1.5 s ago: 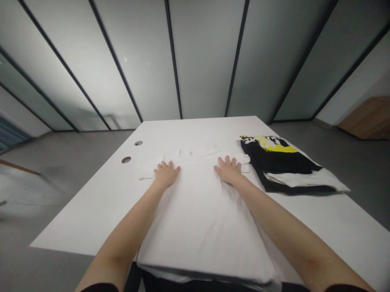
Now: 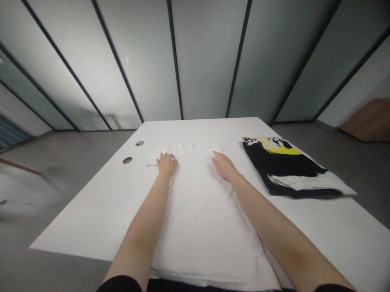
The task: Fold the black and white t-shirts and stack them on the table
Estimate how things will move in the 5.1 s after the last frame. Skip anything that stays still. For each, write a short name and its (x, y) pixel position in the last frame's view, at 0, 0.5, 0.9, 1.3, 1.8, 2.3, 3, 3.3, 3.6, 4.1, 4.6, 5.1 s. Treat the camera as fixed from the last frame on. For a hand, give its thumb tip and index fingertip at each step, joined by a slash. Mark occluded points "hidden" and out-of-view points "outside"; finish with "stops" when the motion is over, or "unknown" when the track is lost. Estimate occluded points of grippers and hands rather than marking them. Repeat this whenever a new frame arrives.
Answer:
white t-shirt: (200, 203) (203, 207) (198, 214) (200, 208) (201, 205) (204, 214) (203, 203) (202, 205) (202, 203) (203, 187) (191, 199) (196, 197)
left hand: (174, 160)/(173, 157) (187, 174)/(182, 166) (159, 175)/(154, 173) (152, 162)/(149, 161) (178, 154)/(177, 153) (189, 181)/(179, 171) (184, 155)/(180, 151) (190, 165)/(183, 162) (191, 171)/(183, 164) (186, 161)/(179, 155) (167, 169)/(156, 166) (203, 152)/(202, 152)
right hand: (215, 157)/(214, 152) (218, 173)/(222, 164) (223, 174)/(226, 168) (213, 166)/(218, 157) (212, 162)/(215, 154) (216, 181)/(223, 169) (217, 152)/(216, 149) (218, 162)/(217, 157) (214, 169)/(218, 160) (214, 154)/(211, 148) (229, 196)/(225, 182) (232, 186)/(230, 186)

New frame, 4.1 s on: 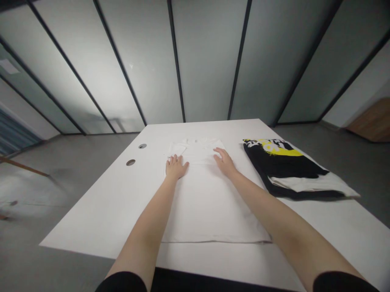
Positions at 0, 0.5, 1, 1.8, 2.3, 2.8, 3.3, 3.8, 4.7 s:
white t-shirt: (204, 188) (192, 199) (197, 197) (211, 206) (202, 203) (202, 216) (200, 199) (201, 196) (198, 187)
left hand: (187, 163)/(180, 157) (169, 170)/(159, 167) (204, 154)/(203, 154) (193, 159)/(191, 156) (177, 165)/(178, 159) (166, 191)/(164, 188) (158, 162)/(161, 160) (155, 163)/(158, 161) (144, 172)/(146, 170)
right hand: (215, 156)/(212, 150) (229, 197)/(225, 183) (232, 186)/(230, 186) (254, 184)/(250, 179) (214, 199)/(218, 182) (228, 176)/(226, 169) (232, 157)/(230, 152) (235, 157)/(235, 153) (249, 168)/(246, 166)

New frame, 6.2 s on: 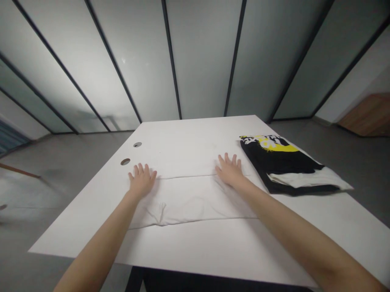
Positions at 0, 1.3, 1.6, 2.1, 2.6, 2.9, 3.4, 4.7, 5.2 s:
white t-shirt: (192, 187) (191, 176) (193, 172) (192, 172) (192, 172) (192, 171) (191, 174) (195, 177) (196, 176)
left hand: (154, 173)/(146, 165) (153, 195)/(154, 193) (147, 189)/(154, 186) (145, 182)/(143, 185) (140, 179)/(137, 184) (143, 174)/(142, 174) (172, 185)/(167, 170) (175, 183)/(170, 175) (179, 164)/(174, 158)
right hand: (216, 167)/(220, 157) (240, 194)/(233, 191) (243, 185)/(237, 184) (243, 181)/(243, 179) (243, 166)/(242, 168) (242, 168)/(237, 165) (216, 178)/(217, 166) (221, 175)/(216, 167) (221, 182)/(218, 180)

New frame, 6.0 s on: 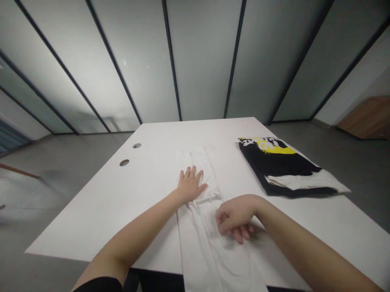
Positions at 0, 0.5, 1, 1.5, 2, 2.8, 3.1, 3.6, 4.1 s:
white t-shirt: (204, 207) (203, 217) (204, 217) (205, 203) (200, 178) (201, 177) stops
left hand: (205, 186)/(202, 173) (181, 167)/(178, 167) (188, 167)/(184, 168) (184, 139)/(183, 140) (183, 157)/(177, 161) (192, 175)/(190, 172) (188, 179)/(187, 170) (185, 182)/(187, 173) (195, 191)/(197, 182)
right hand: (225, 237)/(225, 234) (212, 171)/(215, 167) (210, 168)/(215, 171) (207, 141)/(205, 142) (213, 158)/(214, 162) (213, 173)/(208, 171) (215, 182)/(210, 177) (216, 187)/(212, 172) (211, 187)/(206, 177)

